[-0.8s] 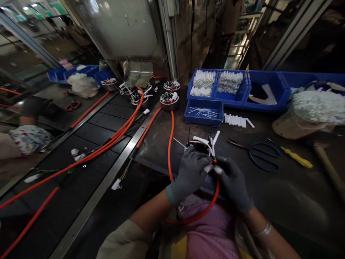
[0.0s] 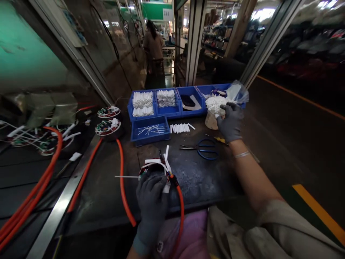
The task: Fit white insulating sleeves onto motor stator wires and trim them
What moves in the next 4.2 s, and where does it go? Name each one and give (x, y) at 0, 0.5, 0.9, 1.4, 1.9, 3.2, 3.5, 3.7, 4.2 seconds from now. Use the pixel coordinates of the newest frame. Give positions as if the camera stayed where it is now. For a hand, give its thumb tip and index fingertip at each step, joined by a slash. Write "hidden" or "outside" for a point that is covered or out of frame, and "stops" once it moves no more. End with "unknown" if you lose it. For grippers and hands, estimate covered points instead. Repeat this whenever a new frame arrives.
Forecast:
white cable tie: hidden hidden (188, 173) (179, 200) (169, 202) (165, 187) (166, 187) stops
left hand: (164, 184)/(167, 181) (166, 182)/(168, 181) (168, 188)/(164, 178) (168, 188)/(165, 178) (167, 189)/(164, 175) (164, 189)/(158, 172) (164, 188)/(167, 182) (163, 189)/(167, 183) (165, 187)/(167, 185)
right hand: (217, 115)/(220, 108) (224, 112)/(222, 109) (208, 178)/(211, 176) (196, 219)/(195, 217) (182, 208)/(183, 210) (173, 193)/(171, 192) (172, 192)/(169, 189) (168, 189)/(166, 187) (170, 187)/(169, 192)

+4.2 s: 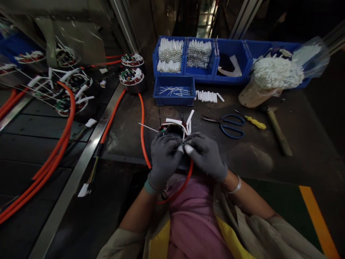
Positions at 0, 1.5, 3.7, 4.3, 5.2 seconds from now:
motor stator with orange cable: (173, 136) (173, 135) (173, 143) (176, 142) (178, 141)
white cable tie: (183, 144) (180, 143) (156, 124) (162, 121) (164, 120)
left hand: (181, 145)/(183, 145) (179, 148)/(179, 149) (107, 168)/(111, 155) (173, 156)/(180, 143) (188, 152)/(184, 142)
right hand: (187, 147)/(186, 150) (184, 145)/(182, 146) (183, 166)/(178, 155) (180, 164)/(184, 163) (203, 149)/(194, 145)

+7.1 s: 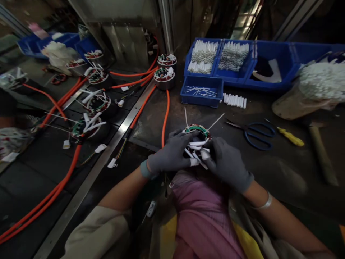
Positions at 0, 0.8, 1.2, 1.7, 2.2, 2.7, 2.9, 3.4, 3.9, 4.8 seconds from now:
left hand: (199, 164)/(202, 133) (201, 145)/(200, 141) (201, 150)/(195, 132) (203, 164)/(193, 141) (204, 164)/(199, 139) (195, 139)/(196, 139) (196, 149)/(196, 142) (198, 149)/(201, 143) (199, 148)/(200, 146) (201, 147)/(199, 147)
right hand: (202, 151)/(206, 151) (204, 142)/(207, 145) (205, 142)/(208, 145) (203, 148)/(204, 150) (199, 154)/(198, 153) (209, 145)/(213, 144) (208, 144)/(213, 136) (208, 148)/(208, 146) (213, 145)/(210, 141) (210, 164)/(211, 153)

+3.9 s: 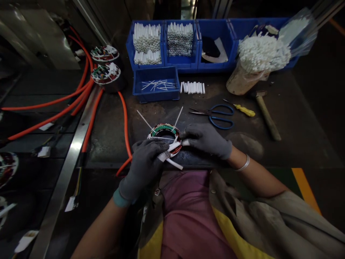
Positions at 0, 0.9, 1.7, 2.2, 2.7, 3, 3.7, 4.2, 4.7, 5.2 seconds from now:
white cable tie: hidden hidden hidden hidden hidden hidden hidden (197, 148) (188, 163) (182, 152)
left hand: (168, 152)/(169, 149) (170, 150)/(169, 150) (171, 153)/(166, 156) (175, 151)/(170, 155) (174, 150)/(170, 155) (173, 146)/(171, 154) (170, 146)/(169, 146) (174, 147)/(173, 148) (175, 148)/(173, 148) (175, 147)/(175, 145)
right hand: (182, 144)/(179, 140) (183, 165)/(181, 153) (176, 148)/(174, 143) (180, 146)/(175, 143) (182, 143)/(175, 140) (187, 138)/(178, 135) (265, 64)/(265, 60) (217, 177)/(219, 172) (204, 186)/(208, 183) (184, 152)/(184, 151)

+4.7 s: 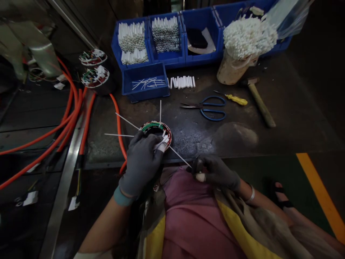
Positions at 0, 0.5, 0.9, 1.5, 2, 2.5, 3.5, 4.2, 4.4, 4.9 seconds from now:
motor stator with orange cable: (156, 137) (156, 137) (154, 137) (153, 138) (149, 137) (148, 136) (153, 135) stops
white cable tie: (180, 157) (171, 146) (170, 144) (165, 142) (162, 139) (159, 133) (154, 121) stops
white cable tie: hidden hidden hidden hidden hidden hidden (196, 120) (175, 154) (166, 148) (164, 142)
left hand: (164, 143)/(163, 143) (164, 142)/(165, 140) (164, 143)/(166, 137) (164, 143)/(164, 137) (164, 144)/(162, 148) (162, 144)/(164, 147) (163, 145)/(161, 135) (162, 146)/(161, 134) (162, 145)/(157, 127) (161, 144)/(163, 135)
right hand: (195, 178)/(199, 175) (172, 146)/(173, 145) (174, 141)/(168, 139) (165, 138)/(164, 138) (159, 133)/(161, 135) (152, 133)/(151, 135) (221, 119)/(232, 118) (190, 168)/(194, 165) (171, 150)/(173, 149) (168, 145)/(161, 139)

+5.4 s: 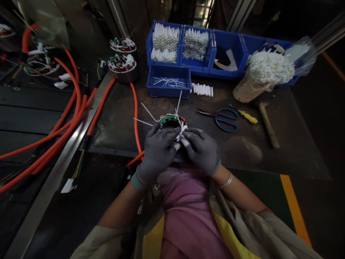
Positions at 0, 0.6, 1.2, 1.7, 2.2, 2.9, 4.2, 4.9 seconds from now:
white cable tie: (182, 135) hidden hidden (171, 121) stops
white cable tie: hidden hidden hidden hidden (245, 115) (176, 155) (171, 132) (172, 137)
left hand: (179, 141)/(182, 132) (180, 141)/(179, 134) (176, 140)/(175, 136) (171, 136)/(168, 135) (170, 149)/(172, 130) (169, 144)/(175, 124) (170, 141)/(171, 118) (169, 141)/(177, 134)
right hand: (183, 138)/(179, 134) (177, 129)/(177, 131) (177, 121)/(176, 121) (282, 84)/(287, 79) (260, 124)/(265, 130) (187, 176)/(194, 179) (176, 146)/(180, 146) (173, 140)/(175, 138)

